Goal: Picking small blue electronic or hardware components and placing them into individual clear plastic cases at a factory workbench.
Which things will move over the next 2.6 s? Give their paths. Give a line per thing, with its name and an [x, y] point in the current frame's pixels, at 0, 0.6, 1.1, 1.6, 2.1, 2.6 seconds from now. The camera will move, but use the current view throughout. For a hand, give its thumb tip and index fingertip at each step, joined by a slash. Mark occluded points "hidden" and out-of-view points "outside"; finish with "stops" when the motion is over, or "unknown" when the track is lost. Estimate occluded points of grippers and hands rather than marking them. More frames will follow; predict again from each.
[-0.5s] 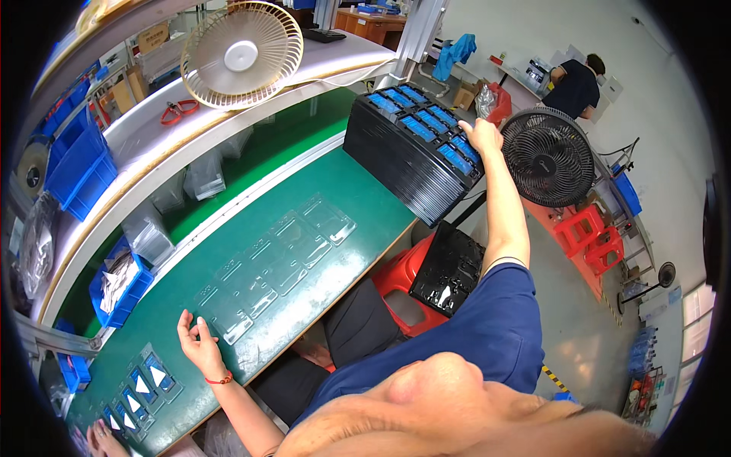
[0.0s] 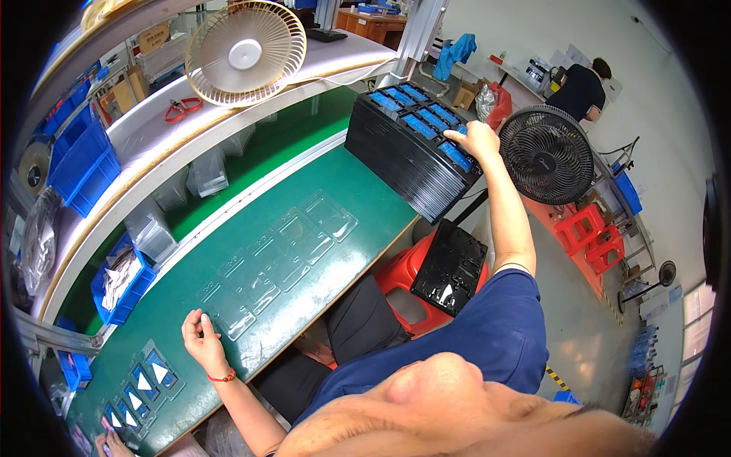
blue rectangular component: [461, 130] [453, 135] [446, 103] [440, 100] [430, 103] [437, 92]
right hand: [446, 133]/[472, 134] [438, 141]/[461, 142] [427, 108]/[450, 103] [424, 107]/[449, 99] [411, 110]/[438, 102] [424, 96]/[448, 94]

